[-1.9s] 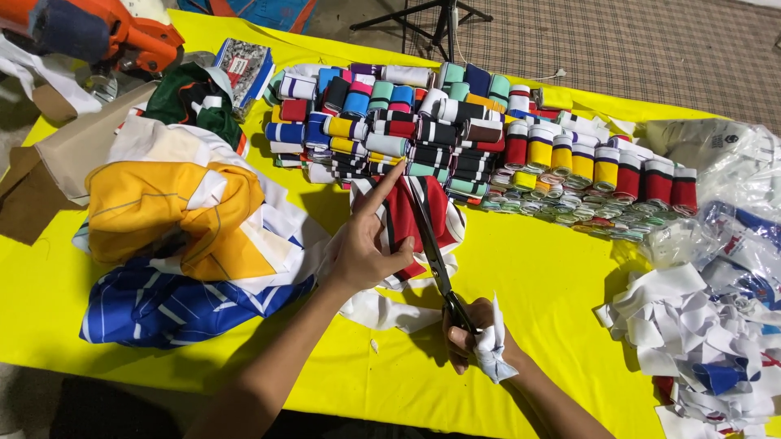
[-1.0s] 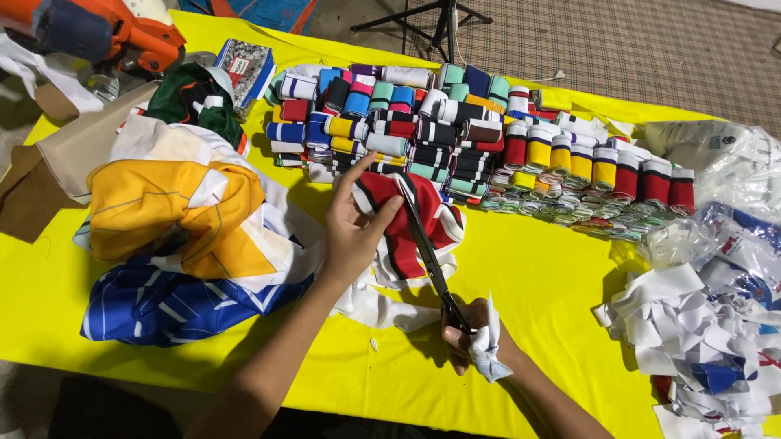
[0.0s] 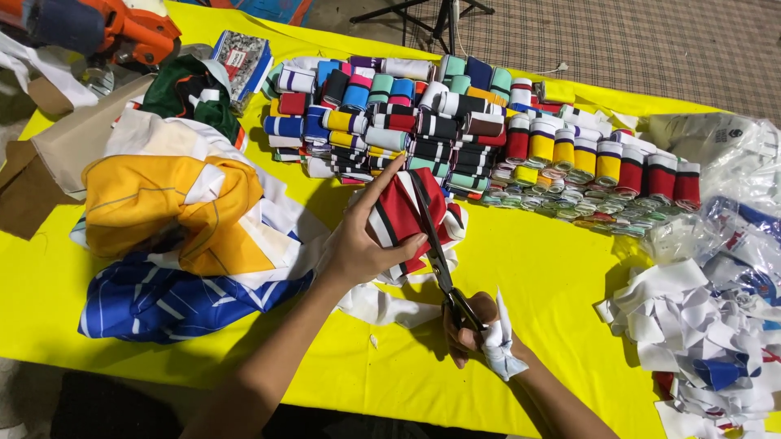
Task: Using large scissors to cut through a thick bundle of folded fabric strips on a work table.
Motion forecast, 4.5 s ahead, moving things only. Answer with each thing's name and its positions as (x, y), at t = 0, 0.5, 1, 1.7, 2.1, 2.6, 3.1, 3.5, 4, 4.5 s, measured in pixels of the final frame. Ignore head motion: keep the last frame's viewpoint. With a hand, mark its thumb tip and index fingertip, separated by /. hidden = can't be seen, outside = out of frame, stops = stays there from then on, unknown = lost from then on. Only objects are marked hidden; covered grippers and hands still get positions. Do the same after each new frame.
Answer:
large black scissors: (439, 263) (438, 264) (438, 264) (437, 264) (437, 263) (439, 248) (433, 244) (432, 249) stops
left hand: (425, 242)/(403, 155) (424, 242)/(401, 159) (422, 241)/(401, 158) (410, 218)/(378, 149) (407, 217)/(393, 163) (398, 167)/(387, 138) (387, 172)/(390, 140) (407, 194)/(383, 138) (413, 207)/(387, 140) (413, 211)/(387, 141)
right hand: (454, 326)/(456, 339) (450, 328)/(454, 340) (443, 325)/(459, 342) (444, 318)/(460, 336) (456, 326)/(463, 339) (462, 318)/(456, 329) (447, 310)/(443, 321) (444, 309)/(441, 320) stops

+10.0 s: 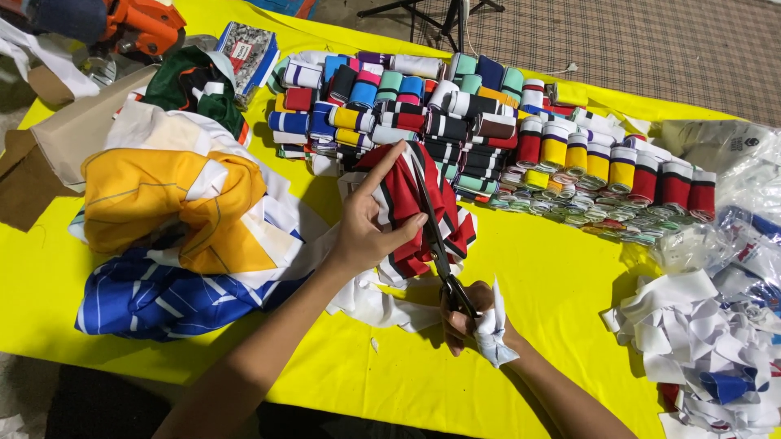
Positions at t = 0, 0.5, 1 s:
left hand: (425, 225)/(401, 144) (417, 210)/(404, 147) (416, 205)/(388, 137)

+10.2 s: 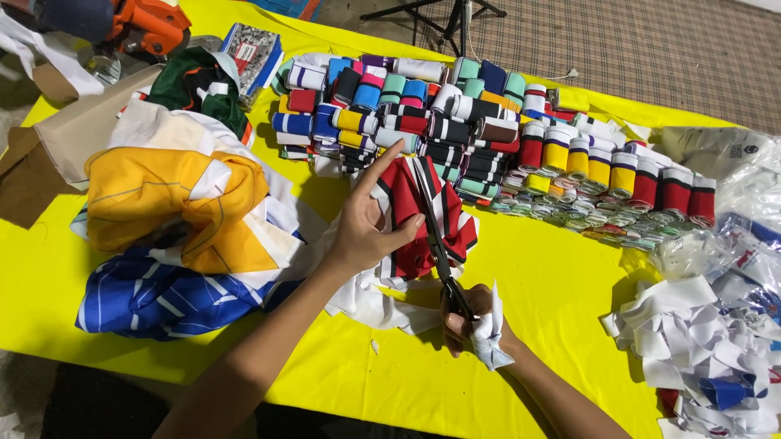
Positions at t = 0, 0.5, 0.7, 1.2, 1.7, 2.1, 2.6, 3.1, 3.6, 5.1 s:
left hand: (425, 224)/(400, 141) (426, 225)/(401, 142) (426, 225)/(401, 142) (411, 199)/(389, 138) (411, 200)/(381, 132) (422, 214)/(400, 145) (421, 216)/(397, 143) (424, 221)/(404, 145) stops

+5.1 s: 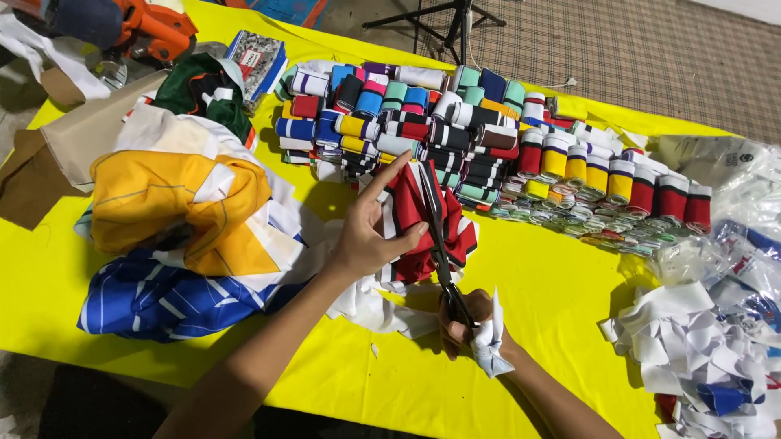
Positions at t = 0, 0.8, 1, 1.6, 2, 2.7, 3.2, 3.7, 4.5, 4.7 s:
left hand: (427, 229)/(409, 151) (427, 230)/(409, 152) (426, 229)/(410, 151) (422, 218)/(411, 155) (410, 196)/(395, 153) (419, 212)/(407, 159) (420, 226)/(406, 155) (423, 232)/(408, 155) stops
right hand: (429, 315)/(447, 337) (430, 317)/(448, 338) (429, 317)/(447, 338) (440, 314)/(454, 336) (441, 317)/(457, 336) (479, 316)/(470, 324) (464, 338)/(483, 340) (474, 325)/(474, 328) (448, 318)/(448, 332) (445, 318)/(450, 335)

